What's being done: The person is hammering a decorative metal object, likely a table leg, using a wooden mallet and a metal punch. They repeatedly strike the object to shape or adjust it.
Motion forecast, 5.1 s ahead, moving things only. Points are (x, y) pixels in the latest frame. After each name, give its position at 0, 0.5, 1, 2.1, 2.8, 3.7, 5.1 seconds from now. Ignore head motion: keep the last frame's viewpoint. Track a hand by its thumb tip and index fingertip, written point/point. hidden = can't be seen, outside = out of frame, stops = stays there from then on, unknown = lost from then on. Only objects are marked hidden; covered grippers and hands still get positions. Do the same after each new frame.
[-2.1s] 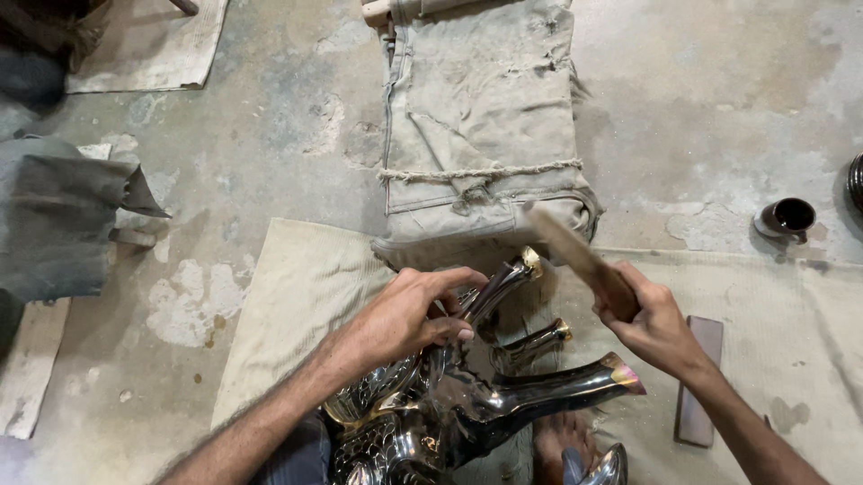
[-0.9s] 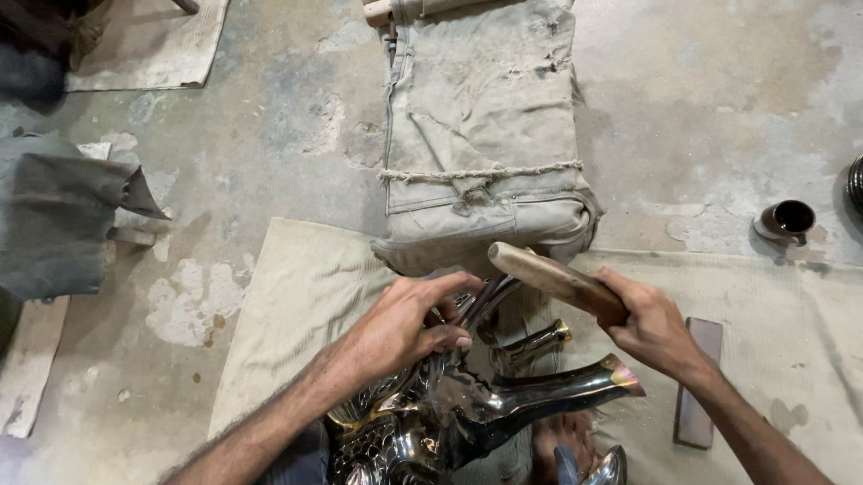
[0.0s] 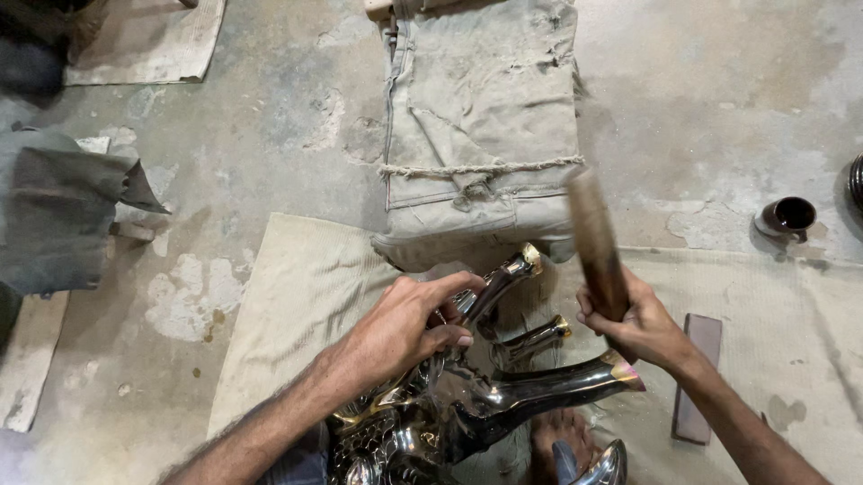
wooden stick mallet: (599, 256) (589, 266) (580, 284) (602, 268) (573, 281) (554, 215) (555, 185)
dark metal punch: (483, 300) (485, 301) (483, 304) (486, 319) (479, 307) (456, 272) (459, 270)
left hand: (470, 343)/(482, 292) (469, 343)/(481, 294) (469, 346)/(484, 294) (473, 359)/(486, 303) (472, 330)/(485, 290) (464, 307)/(454, 256) (459, 306)/(450, 255)
right hand: (584, 316)/(583, 280) (582, 321)/(579, 289) (584, 322)/(583, 295) (587, 330)/(586, 305) (604, 314)/(598, 277) (582, 263)/(567, 202) (593, 241)/(568, 168)

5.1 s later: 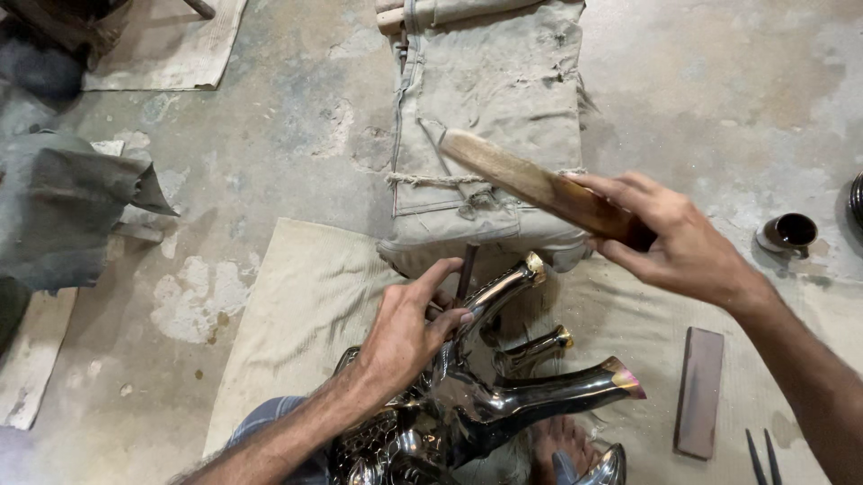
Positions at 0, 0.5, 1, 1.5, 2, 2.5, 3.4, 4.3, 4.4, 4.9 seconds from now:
wooden stick mallet: (562, 197) (570, 228) (580, 229) (583, 244) (583, 248) (585, 253) (586, 236) (595, 232) (577, 273) (579, 273)
dark metal punch: (465, 278) (461, 278) (464, 284) (463, 282) (463, 285) (465, 287) (465, 286) (465, 295) stops
left hand: (464, 313)/(457, 262) (464, 312)/(459, 266) (460, 316)/(459, 267) (460, 323)/(452, 270) (461, 326)/(456, 270) (462, 331)/(455, 279) (463, 327)/(461, 277) (469, 337)/(463, 282) (464, 336)/(460, 282) (465, 337)/(465, 289)
right hand: (598, 252)/(575, 181) (608, 262)/(572, 202) (620, 266)/(586, 211) (623, 273)/(585, 217) (620, 277)/(580, 220) (627, 283)/(587, 228) (615, 289)/(599, 223) (621, 299)/(599, 237) (619, 304)/(598, 241) (621, 307)/(602, 250)

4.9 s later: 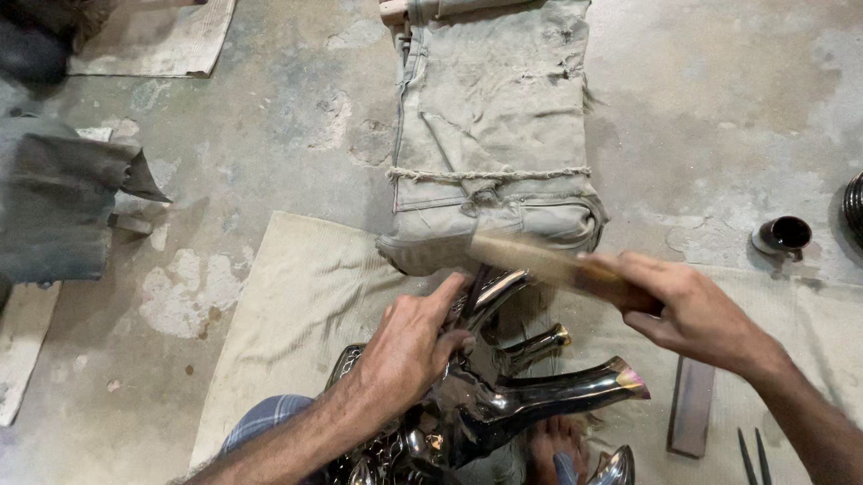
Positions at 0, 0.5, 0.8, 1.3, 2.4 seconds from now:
wooden stick mallet: (580, 275) (580, 281) (590, 268) (590, 276) (568, 320)
dark metal punch: (472, 296) (474, 303) (478, 302) (488, 317) (511, 357)
left hand: (468, 336)/(468, 288) (468, 343)/(468, 293) (474, 344)/(474, 295) (484, 353)/(495, 307) (490, 382)/(517, 336)
right hand: (621, 309)/(604, 252) (621, 325)/(595, 263) (615, 321)/(600, 260) (613, 322)/(602, 260) (570, 328)/(569, 301)

